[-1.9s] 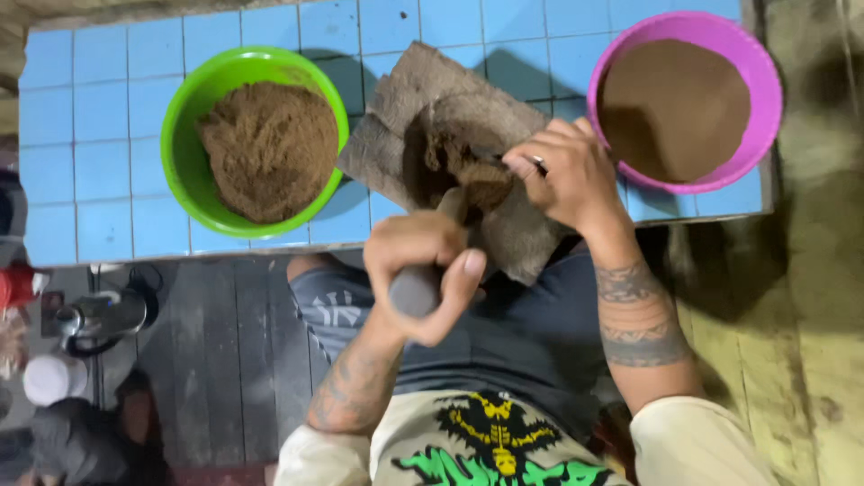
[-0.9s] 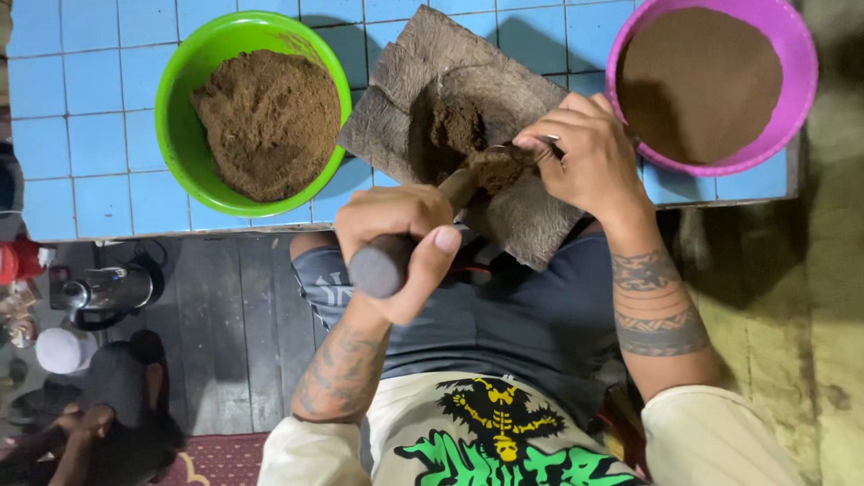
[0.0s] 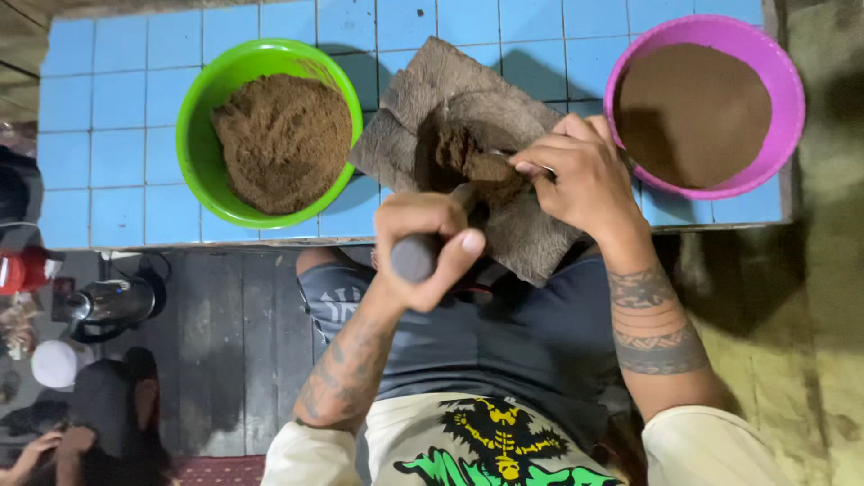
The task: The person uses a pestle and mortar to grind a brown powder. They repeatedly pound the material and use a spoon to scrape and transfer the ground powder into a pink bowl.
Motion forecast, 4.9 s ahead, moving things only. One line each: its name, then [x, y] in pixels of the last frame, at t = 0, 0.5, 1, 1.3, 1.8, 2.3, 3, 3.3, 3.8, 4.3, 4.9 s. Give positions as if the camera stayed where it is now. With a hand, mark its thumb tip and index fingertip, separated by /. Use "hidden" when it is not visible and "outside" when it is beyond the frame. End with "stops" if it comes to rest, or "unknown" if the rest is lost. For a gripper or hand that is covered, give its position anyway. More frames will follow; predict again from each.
wooden pestle: [445, 216] [450, 213] [425, 213] [439, 197] [434, 192] [440, 208] [444, 204] [451, 203] [447, 201] [455, 194] [448, 192]
metal spoon: [524, 162] [532, 156] [529, 153] [519, 123] [520, 124] [523, 135] [527, 124] [508, 130] [522, 131] [523, 139] [520, 141]
left hand: [479, 221]/[446, 255] [488, 213]/[460, 254] [460, 216]/[431, 254] [466, 212]/[445, 241] [439, 188]/[426, 223] [464, 211]/[441, 239] [474, 206]/[454, 245] [468, 216]/[442, 247] [462, 202]/[441, 236] [471, 202]/[459, 234] [471, 194]/[452, 232]
right hand: [521, 156]/[516, 160] [528, 146]/[530, 158] [529, 145]/[529, 156] [538, 142]/[516, 138] [530, 141]/[516, 133] [524, 144]/[521, 136] [532, 133]/[524, 131] [523, 149]/[507, 134] [526, 143]/[519, 135] [530, 138]/[525, 143] [522, 148]/[523, 150]

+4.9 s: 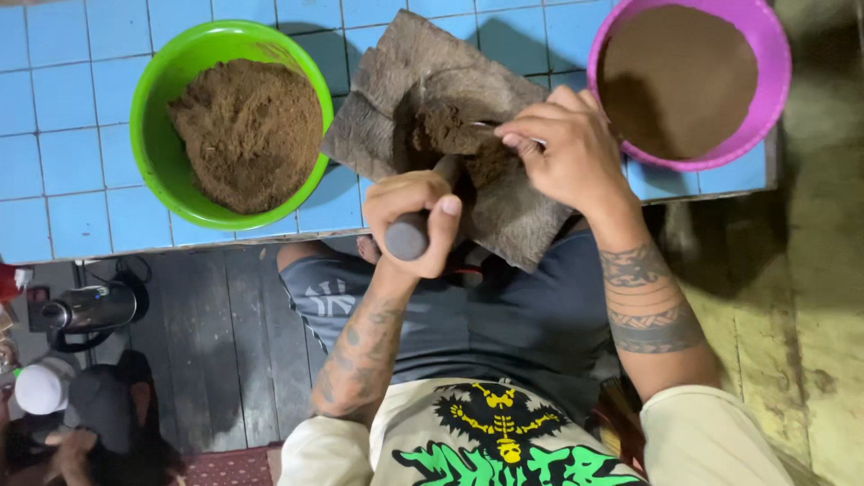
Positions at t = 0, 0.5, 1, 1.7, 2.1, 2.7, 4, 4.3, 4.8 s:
wooden pestle: [431, 193] [430, 197] [445, 197] [439, 239] [437, 211] [431, 257] [438, 199] [428, 224] [428, 228]
metal spoon: [505, 130] [516, 132] [519, 128] [510, 153] [510, 148] [516, 155] [489, 122] [506, 135] [504, 139]
left hand: [455, 194]/[438, 234] [464, 183]/[447, 228] [471, 201]/[453, 243] [470, 252]/[444, 296] [470, 208]/[440, 248] [467, 288]/[434, 326] [466, 205]/[450, 242] [469, 240]/[443, 283] [466, 237]/[442, 279]
right hand: [508, 137]/[508, 139] [516, 136]/[511, 141] [513, 139]/[512, 145] [499, 149]/[501, 152] [505, 145]/[503, 147] [508, 148]/[507, 154] [502, 149]/[492, 144] stops

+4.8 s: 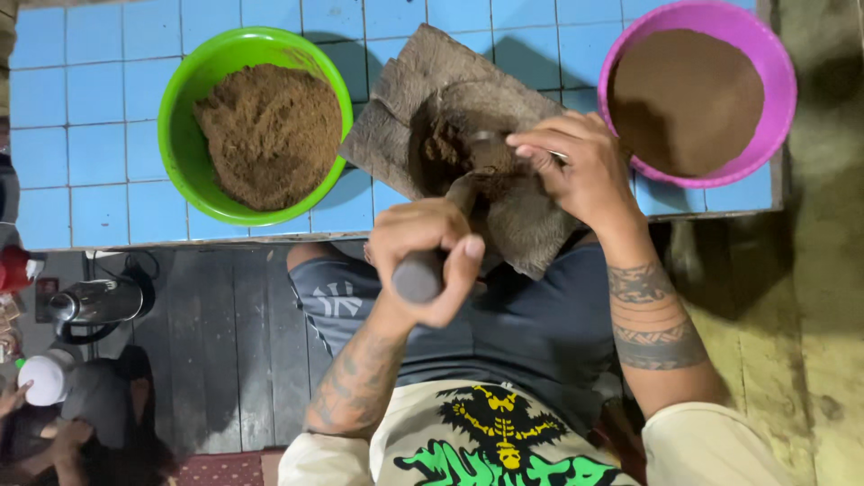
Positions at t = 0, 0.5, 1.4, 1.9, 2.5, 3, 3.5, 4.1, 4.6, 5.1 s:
wooden pestle: [445, 219] [461, 211] [443, 222] [452, 223] [463, 207] [462, 199] [459, 203] [467, 206] [467, 199] [467, 197]
metal spoon: [517, 142] [525, 144] [519, 159] [521, 165] [522, 151] [520, 141] [524, 139] [516, 137] [514, 133] [509, 130]
left hand: [482, 227]/[456, 269] [490, 218]/[467, 270] [480, 241]/[454, 289] [494, 253]/[451, 279] [496, 222]/[466, 255] [493, 205]/[461, 239] [481, 206]/[453, 238] [499, 217]/[472, 243] [488, 213]/[468, 247] [497, 211]/[472, 245]
right hand: [516, 145]/[510, 144] [521, 140]/[519, 146] [520, 152]/[522, 160] [524, 163]/[524, 169] [523, 149]/[517, 149] [523, 149]/[513, 145] [530, 140]/[522, 137] [524, 149]/[511, 136] [517, 150]/[511, 146] [513, 149]/[508, 146]

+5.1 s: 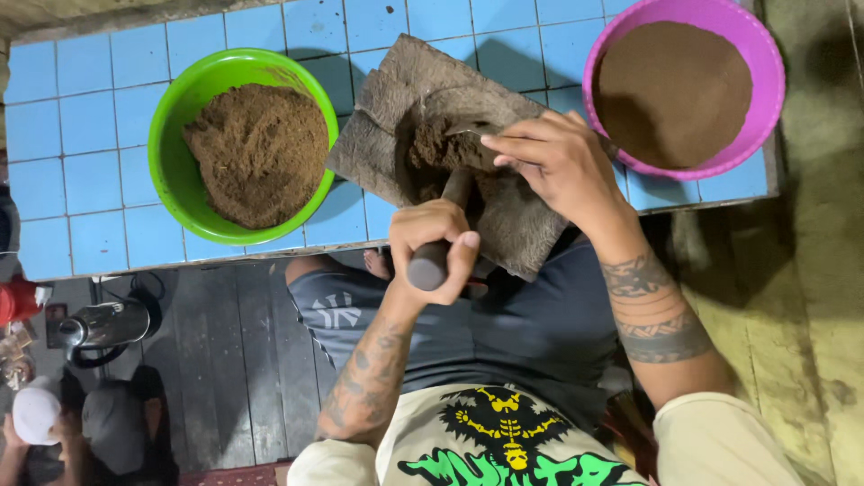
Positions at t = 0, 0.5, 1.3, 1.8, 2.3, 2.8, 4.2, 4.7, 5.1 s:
wooden pestle: [448, 211] [454, 208] [425, 241] [428, 243] [427, 230] [423, 228] [406, 260] [435, 245] [422, 219]
metal spoon: [491, 136] [508, 125] [504, 175] [502, 178] [502, 176] [493, 164] [494, 174] [496, 166] [494, 146]
left hand: [478, 223]/[458, 257] [484, 219]/[463, 254] [456, 250]/[432, 290] [454, 257]/[426, 294] [455, 240]/[427, 280] [457, 234]/[428, 272] [427, 271]/[402, 304] [469, 253]/[438, 286] [448, 204]/[426, 241]
right hand: [497, 156]/[492, 152] [508, 143]/[499, 136] [496, 174]/[498, 173] [498, 172]/[501, 174] [501, 167]/[506, 174] [498, 160]/[493, 160] [500, 180]/[492, 175] [495, 165]/[495, 167] [499, 157]/[488, 147]

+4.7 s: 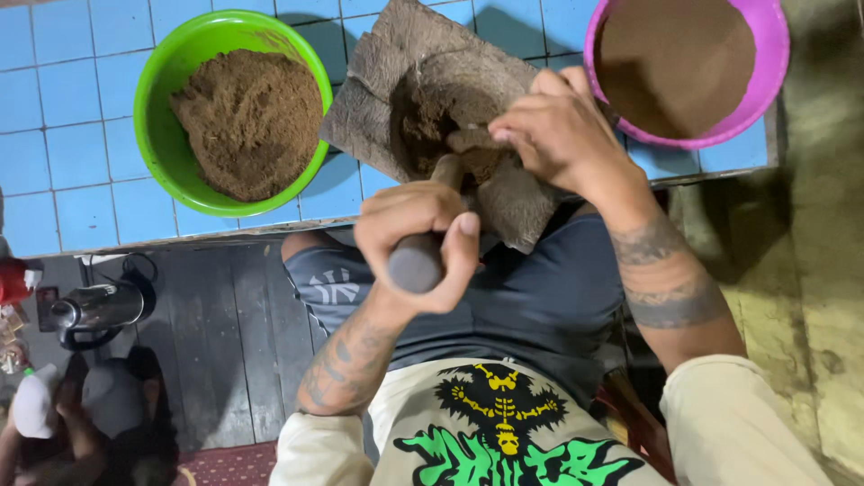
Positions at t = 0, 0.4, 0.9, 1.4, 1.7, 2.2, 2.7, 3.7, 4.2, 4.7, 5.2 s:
wooden pestle: [436, 201] [422, 177] [424, 177] [417, 194] [418, 189] [441, 164] [436, 167] [426, 158] [428, 147] [427, 150] [434, 155]
metal spoon: [495, 134] [492, 114] [494, 128] [488, 123] [492, 108] [491, 101] [478, 91] [490, 90] [496, 86] [486, 94] [493, 100]
left hand: [471, 208]/[439, 245] [449, 160]/[426, 201] [451, 154]/[420, 196] [468, 182]/[432, 222] [460, 176]/[428, 214] [489, 154]/[455, 191] [472, 151]/[445, 192] [447, 135]/[424, 180] [457, 124]/[428, 172] [458, 130]/[428, 177] [471, 139]/[439, 186]
right hand: [494, 131]/[494, 135] [498, 125]/[487, 115] [510, 119]/[481, 123] [499, 127]/[497, 133] [491, 119]/[496, 112] [497, 116]/[495, 107] [487, 106]/[480, 101] [501, 106]/[490, 97] [510, 105]/[506, 100] [508, 116]/[491, 99] [509, 122]/[495, 105]

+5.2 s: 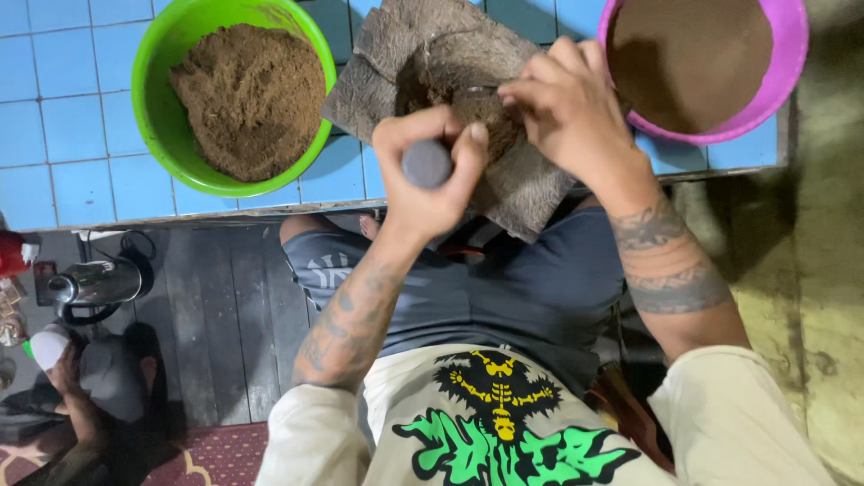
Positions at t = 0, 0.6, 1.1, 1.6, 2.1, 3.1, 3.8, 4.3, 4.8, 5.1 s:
wooden pestle: [439, 146] [412, 181] [419, 171] [432, 169] [428, 173] [428, 175] [429, 173] [427, 172] [423, 177] [437, 168]
metal spoon: [499, 92] [499, 130] [507, 112] [504, 115] [492, 110] [502, 112] [511, 107] [509, 107] [509, 135] [500, 81]
left hand: [477, 131]/[443, 178] [444, 166]/[424, 205] [443, 154]/[408, 197] [443, 159]/[408, 201] [449, 168]/[417, 202] [453, 183]/[423, 217] [461, 162]/[429, 201] [458, 161]/[425, 201] [464, 162]/[421, 205] [468, 164]/[435, 199]
right hand: [516, 114]/[502, 97] [502, 143]/[504, 127] [534, 132]/[507, 104] [523, 132]/[489, 108] [514, 132]/[471, 107] [522, 133]/[507, 113] [522, 127]/[521, 126] [529, 123]/[515, 118] [532, 143]/[520, 142] [517, 97]/[508, 88]

